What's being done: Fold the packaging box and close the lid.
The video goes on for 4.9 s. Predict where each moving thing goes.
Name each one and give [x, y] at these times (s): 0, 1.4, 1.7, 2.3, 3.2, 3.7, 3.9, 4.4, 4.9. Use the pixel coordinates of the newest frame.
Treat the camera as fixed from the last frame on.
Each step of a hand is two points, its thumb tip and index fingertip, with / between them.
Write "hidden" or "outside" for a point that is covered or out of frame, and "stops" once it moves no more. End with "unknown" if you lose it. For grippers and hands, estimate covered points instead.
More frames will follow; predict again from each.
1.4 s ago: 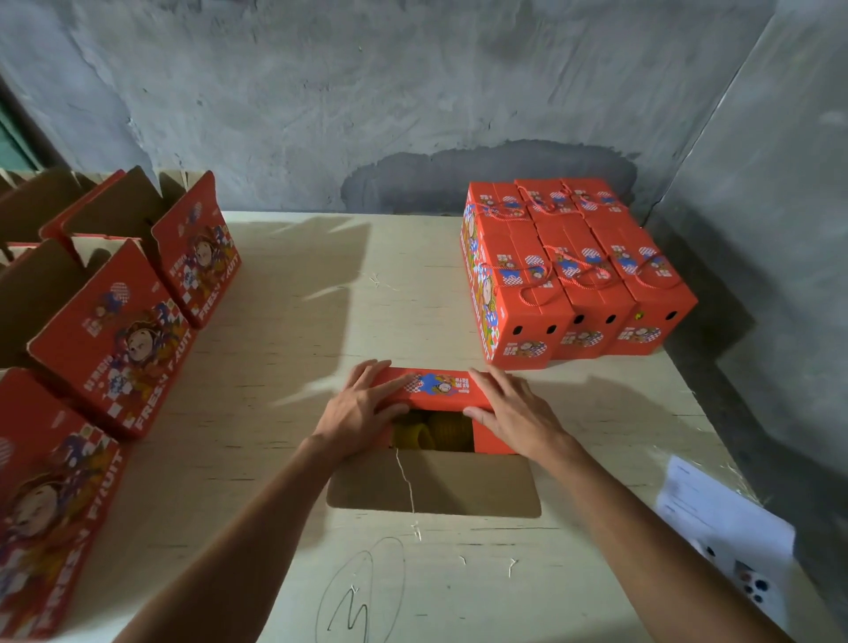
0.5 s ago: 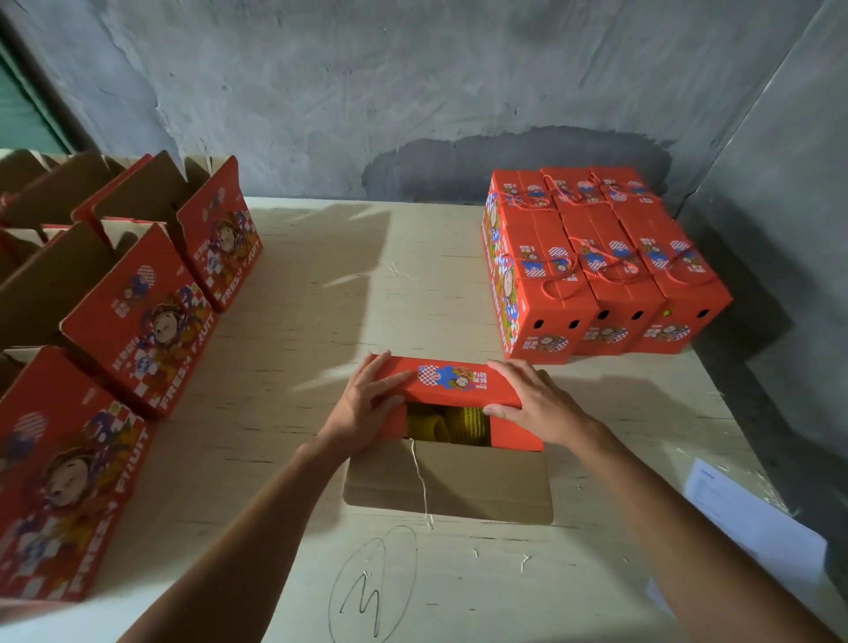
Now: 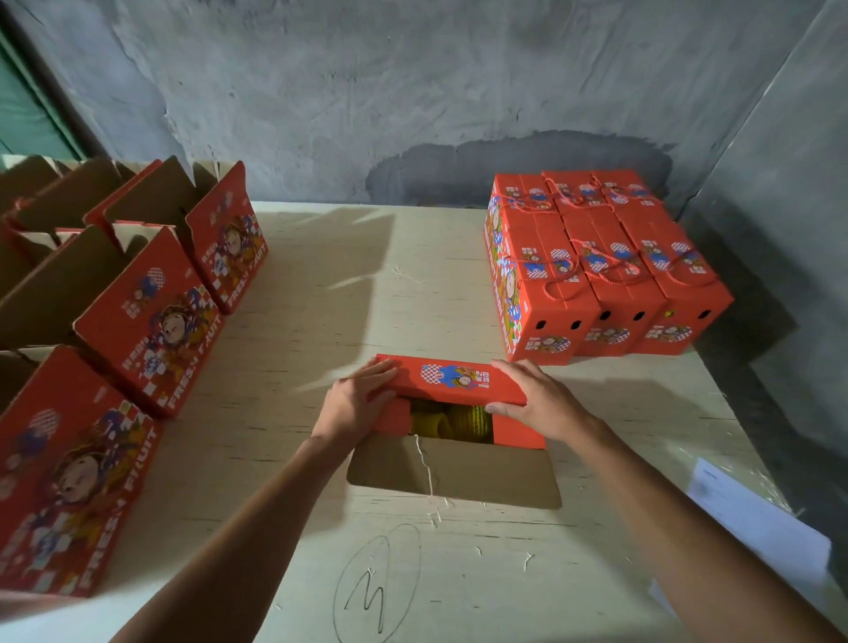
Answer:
left hand: [391, 394]/[397, 369] [396, 376]/[389, 381] [398, 379]/[400, 391] [398, 381]/[397, 397] [390, 466]/[391, 427] [388, 397]/[371, 364] [405, 397]/[393, 379] [389, 458]/[397, 421] [414, 420]/[392, 384]
right hand: [488, 407]/[495, 360] [509, 382]/[529, 361] [512, 380]/[516, 409] [514, 383]/[523, 414] [524, 478]/[528, 430] [534, 410]/[552, 381] [529, 404]/[536, 384] [517, 443]/[526, 415] [482, 428]/[534, 389]

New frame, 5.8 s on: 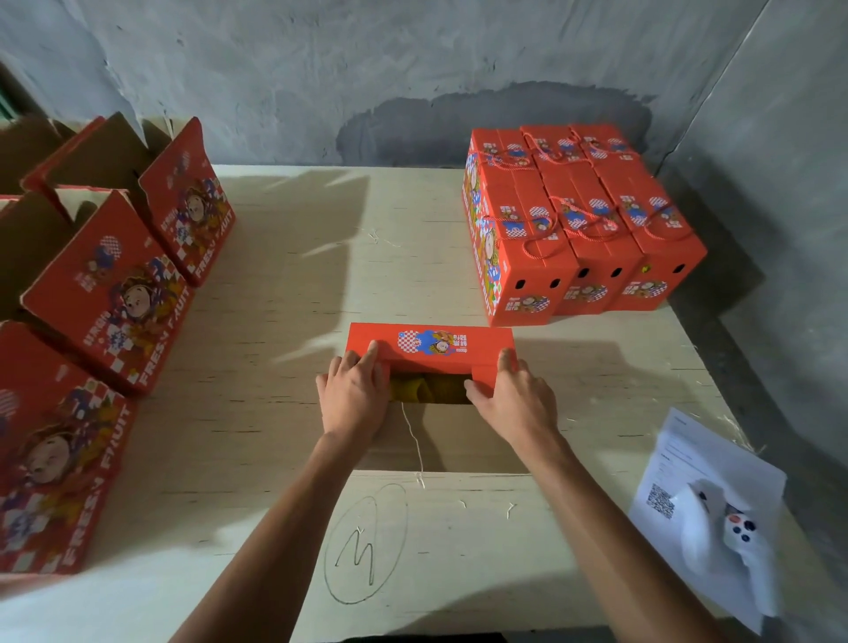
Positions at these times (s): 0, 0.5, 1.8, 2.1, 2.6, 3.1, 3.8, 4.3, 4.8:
left hand: [379, 365]/[373, 344] [321, 408]/[366, 387] [416, 400]/[377, 339] [422, 405]/[388, 341] [416, 412]/[390, 355] [436, 409]/[419, 352] [429, 354]/[427, 359] [402, 349]/[377, 360] [400, 349]/[389, 355]
right hand: [472, 378]/[513, 346] [523, 393]/[503, 375] [486, 363]/[500, 347] [460, 375]/[488, 346] [478, 354]/[493, 370] [467, 356]/[469, 356] [466, 354]/[468, 361] [470, 352]/[483, 365] [471, 347]/[484, 362]

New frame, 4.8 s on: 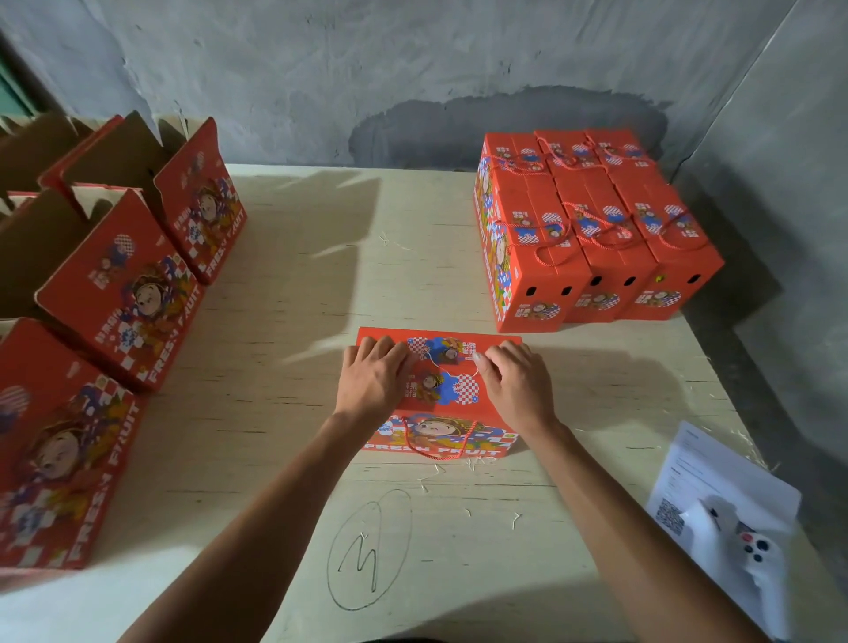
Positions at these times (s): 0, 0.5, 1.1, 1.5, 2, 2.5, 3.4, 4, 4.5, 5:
thin pale paper strand: [437, 366] [437, 366] [437, 366] [437, 366] [437, 366] [419, 374] [575, 320] [634, 375] hidden hidden
left hand: [409, 355]/[398, 361] [415, 355]/[385, 350] [405, 354]/[362, 359] [414, 356]/[366, 358] [412, 355]/[370, 363] [408, 354]/[368, 364] [413, 354]/[374, 362] [415, 354]/[374, 361] [405, 367]/[370, 378] [375, 384]/[385, 420]
right hand: [481, 356]/[494, 371] [481, 356]/[481, 350] [482, 356]/[515, 357] [501, 360]/[521, 352] [480, 361]/[499, 352] [420, 361]/[429, 368] [602, 314]/[587, 317] [601, 364]/[592, 360] [505, 353]/[523, 335] [483, 345]/[518, 351]

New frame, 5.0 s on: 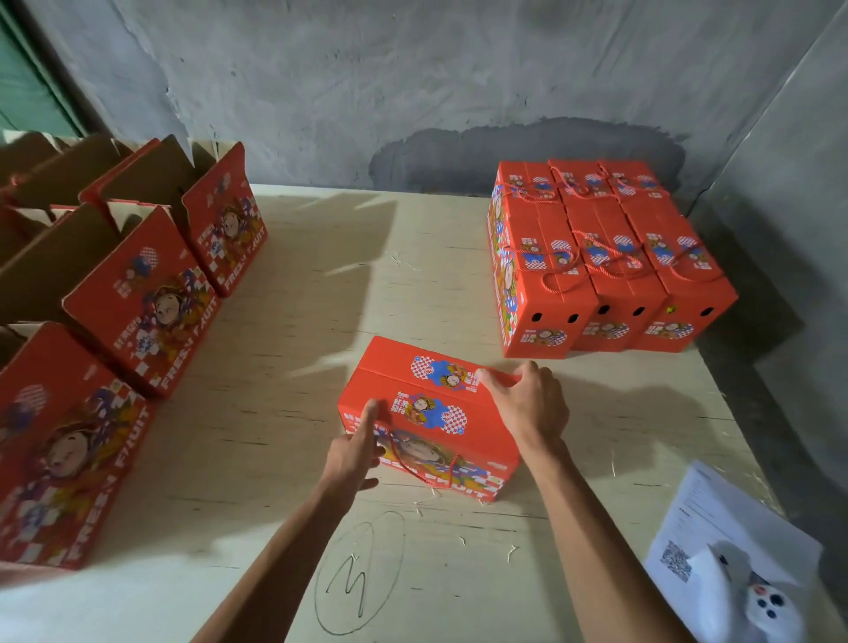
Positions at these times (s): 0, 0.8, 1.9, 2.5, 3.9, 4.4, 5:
red fruit gift box: [435, 416] [429, 424] [432, 397] [462, 289] [476, 205] [470, 213] [470, 213]
left hand: [372, 403]/[382, 439] [395, 378]/[384, 410] [402, 319]/[396, 295] [470, 320]/[425, 254] [474, 210]/[460, 185] [450, 174]/[454, 176] [159, 321]/[172, 322]
right hand: [483, 369]/[519, 376] [466, 362]/[467, 381] [420, 283]/[415, 303] [448, 160]/[447, 171] [491, 141]/[487, 139] [456, 147]/[462, 140] [221, 289]/[235, 277]

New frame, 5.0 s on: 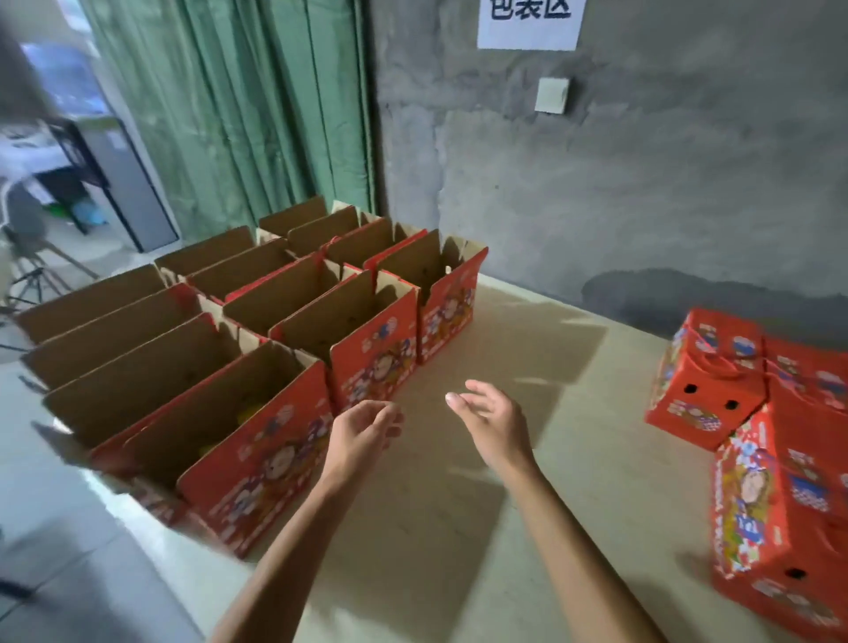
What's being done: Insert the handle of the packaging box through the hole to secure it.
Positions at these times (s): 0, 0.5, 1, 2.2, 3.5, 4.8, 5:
red fruit gift box: [225, 444] [205, 447] [246, 468] outside outside outside outside
left hand: [393, 408]/[401, 413] [266, 422]/[249, 418] [266, 471]/[269, 473] outside [564, 597]/[592, 596] outside/[577, 560] outside/[588, 578]
right hand: [449, 400]/[461, 389] [299, 431]/[317, 421] [357, 415]/[364, 418] outside outside outside outside

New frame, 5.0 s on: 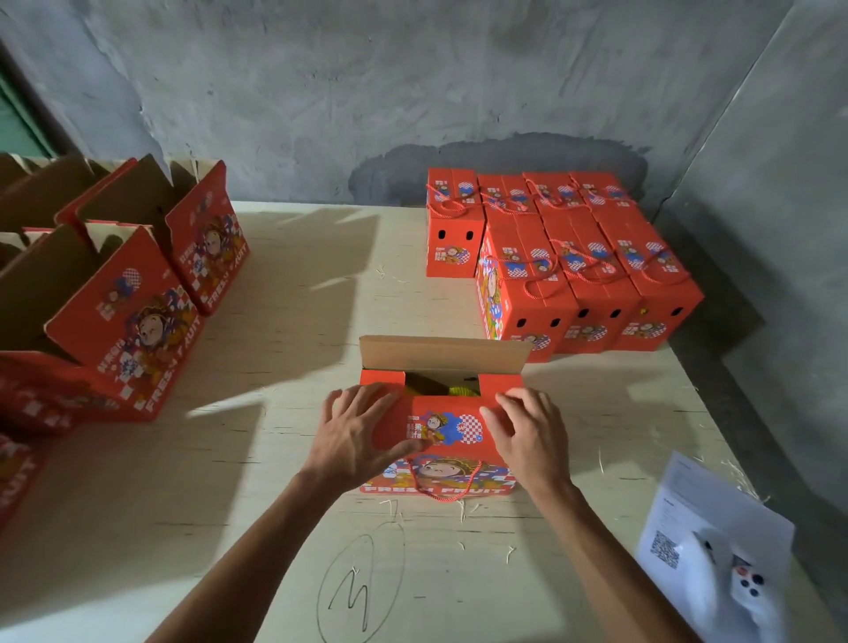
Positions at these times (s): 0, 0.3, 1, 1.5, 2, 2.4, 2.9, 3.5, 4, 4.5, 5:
left hand: [418, 441]/[397, 390] [424, 412]/[407, 412] [415, 401]/[409, 392] [394, 364]/[337, 339] [410, 392]/[385, 375] [409, 404]/[386, 368] [409, 388]/[407, 364] [392, 394]/[407, 375] [389, 402]/[399, 382] [401, 406]/[419, 387] [416, 425]/[426, 397]
right hand: [489, 410]/[504, 399] [474, 403]/[494, 410] [478, 403]/[479, 407] [485, 371]/[546, 340] [494, 392]/[506, 375] [489, 403]/[506, 374] [483, 392]/[487, 366] [489, 403]/[488, 378] [493, 403]/[489, 381] [482, 407]/[479, 388] [482, 414]/[476, 388]

